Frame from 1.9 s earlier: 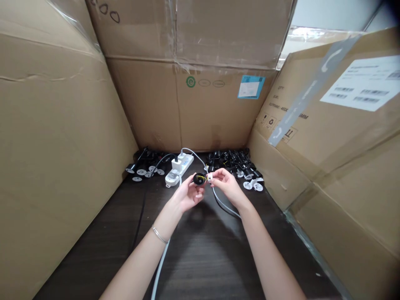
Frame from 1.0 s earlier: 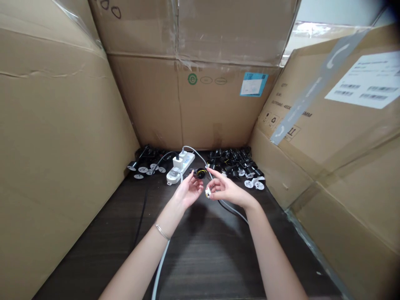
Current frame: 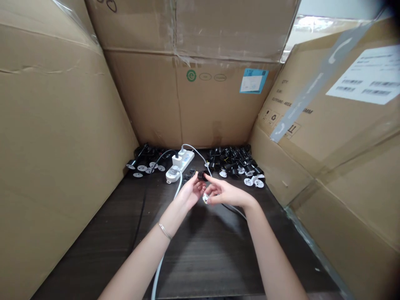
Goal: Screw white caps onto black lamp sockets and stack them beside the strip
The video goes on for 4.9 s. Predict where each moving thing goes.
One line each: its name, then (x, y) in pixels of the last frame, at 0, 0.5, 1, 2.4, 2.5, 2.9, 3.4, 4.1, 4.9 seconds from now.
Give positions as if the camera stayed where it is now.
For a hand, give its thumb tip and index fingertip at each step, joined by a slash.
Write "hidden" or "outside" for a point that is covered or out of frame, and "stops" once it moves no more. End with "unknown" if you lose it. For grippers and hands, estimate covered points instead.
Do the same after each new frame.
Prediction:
white round cap: (206, 198) (212, 196) (214, 195) (208, 176) (207, 176) (208, 176) (208, 177) (202, 174) (210, 176)
right hand: (207, 203)/(203, 175) (216, 200)/(205, 177) (216, 199)/(207, 175) (211, 180)/(208, 170) (210, 180)/(206, 170) (208, 181)/(204, 170) (208, 180)/(204, 168) (209, 179)/(209, 162) (212, 174)/(208, 166)

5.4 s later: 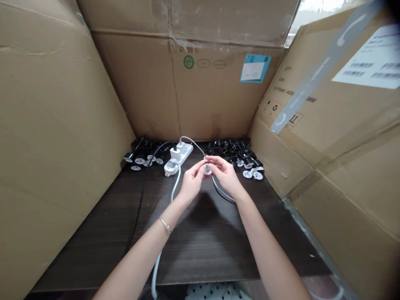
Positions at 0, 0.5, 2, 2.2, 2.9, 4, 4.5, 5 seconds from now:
black miniature lamp with socket: (208, 168) (207, 167) (206, 166) (203, 166) (206, 164) (206, 166) (200, 165) (145, 126)
white round cap: (208, 169) (207, 166) (205, 166) (203, 167) (206, 164) (206, 168) (200, 168) (156, 141)
left hand: (207, 167)/(210, 160) (209, 167)/(208, 157) (209, 168)/(209, 158) (202, 164)/(205, 160) (208, 167)/(207, 155) (204, 167)/(208, 160) (202, 167)/(202, 159) (161, 143)/(159, 131)
right hand: (209, 165)/(206, 158) (211, 162)/(205, 157) (208, 162)/(205, 155) (206, 163)/(203, 153) (211, 161)/(205, 155) (210, 165)/(206, 157) (208, 169)/(203, 155) (219, 167)/(216, 151)

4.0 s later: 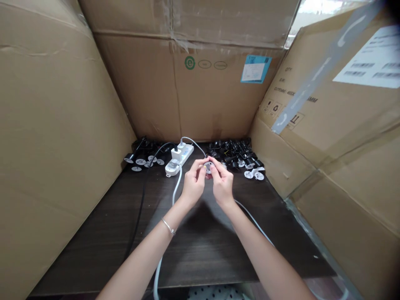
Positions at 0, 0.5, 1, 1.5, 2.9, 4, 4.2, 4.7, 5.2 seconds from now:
black miniature lamp with socket: (208, 166) (202, 165) (147, 127) (142, 140) hidden hidden hidden hidden hidden
white round cap: (208, 168) (202, 168) (157, 141) hidden hidden hidden hidden hidden hidden
black miniature lamp with socket: hidden hidden hidden hidden (225, 161) (216, 162) (217, 162) (218, 165) (216, 168)
left hand: (206, 167)/(209, 160) (204, 167)/(204, 159) (163, 143)/(160, 131) (147, 150)/(150, 146) (194, 166)/(202, 164) (200, 171)/(197, 162) (212, 178)/(201, 163) (212, 178)/(207, 166) (211, 179)/(208, 167)
right hand: (212, 166)/(208, 157) (210, 169)/(205, 155) (221, 168)/(218, 151) (233, 166)/(234, 155) (225, 165)/(228, 160) (216, 169)/(220, 160) (217, 171)/(221, 161) (216, 173)/(222, 164) (215, 176)/(222, 165)

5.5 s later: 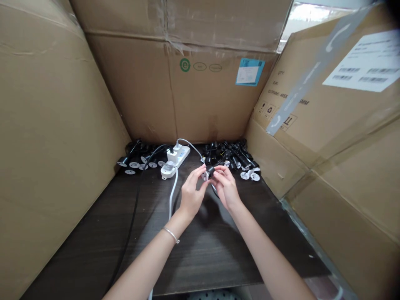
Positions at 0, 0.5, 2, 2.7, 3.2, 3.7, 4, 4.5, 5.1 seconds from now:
black miniature lamp with socket: (211, 172) (208, 174) (204, 176) (204, 178) (204, 176) stops
left hand: (207, 181)/(207, 169) (208, 181)/(202, 168) (206, 177)/(206, 170) (209, 182)/(209, 173) (210, 184)/(212, 171) (205, 175)/(211, 170) (202, 174)/(208, 170) (206, 178)/(207, 165) (205, 179)/(206, 165)
right hand: (215, 173)/(217, 169) (212, 175)/(215, 171) (209, 176)/(206, 171) (204, 179)/(209, 175) (205, 180)/(211, 177) (211, 172)/(207, 175) (208, 175)/(205, 174) (212, 172)/(206, 170) (211, 174)/(206, 169)

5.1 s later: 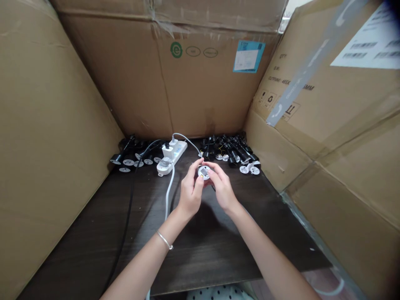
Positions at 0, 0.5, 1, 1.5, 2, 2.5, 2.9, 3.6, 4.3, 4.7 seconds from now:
black miniature lamp with socket: (203, 171) (203, 169) (206, 169) (208, 170) (207, 167) (206, 167) (207, 167) (212, 172) stops
white round cap: (204, 172) (207, 172) (206, 172) (209, 173) (207, 170) (206, 172) (208, 171) (211, 173) (215, 167) (216, 169)
right hand: (208, 170)/(202, 164) (208, 170)/(203, 162) (212, 173)/(207, 158) (212, 173)/(207, 160) (211, 173)/(207, 157) (207, 176)/(206, 159) (206, 176)/(207, 159) (206, 176)/(210, 165) (216, 168)/(217, 164) (218, 165)/(215, 159)

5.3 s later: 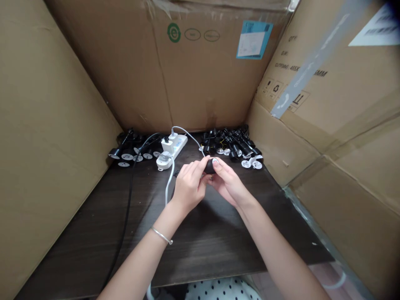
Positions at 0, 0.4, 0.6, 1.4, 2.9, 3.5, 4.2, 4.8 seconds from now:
black miniature lamp with socket: (209, 167) (209, 166) (211, 168) (210, 167) (90, 115) (125, 122) (198, 160) (199, 169)
white round cap: (216, 163) (217, 162) (218, 166) (217, 165) (98, 105) (139, 130) (200, 183) hidden
left hand: (209, 175)/(211, 157) (209, 175)/(211, 157) (210, 176)/(213, 159) (209, 175)/(211, 157) (104, 118)/(82, 100) (128, 130)/(138, 123) (192, 170)/(206, 167) (198, 164)/(195, 162)
right hand: (214, 161)/(207, 162) (216, 161)/(208, 162) (214, 167)/(210, 164) (217, 162)/(210, 162) (235, 150)/(218, 152) (236, 150)/(222, 150) (207, 173)/(205, 164) (199, 185)/(197, 165)

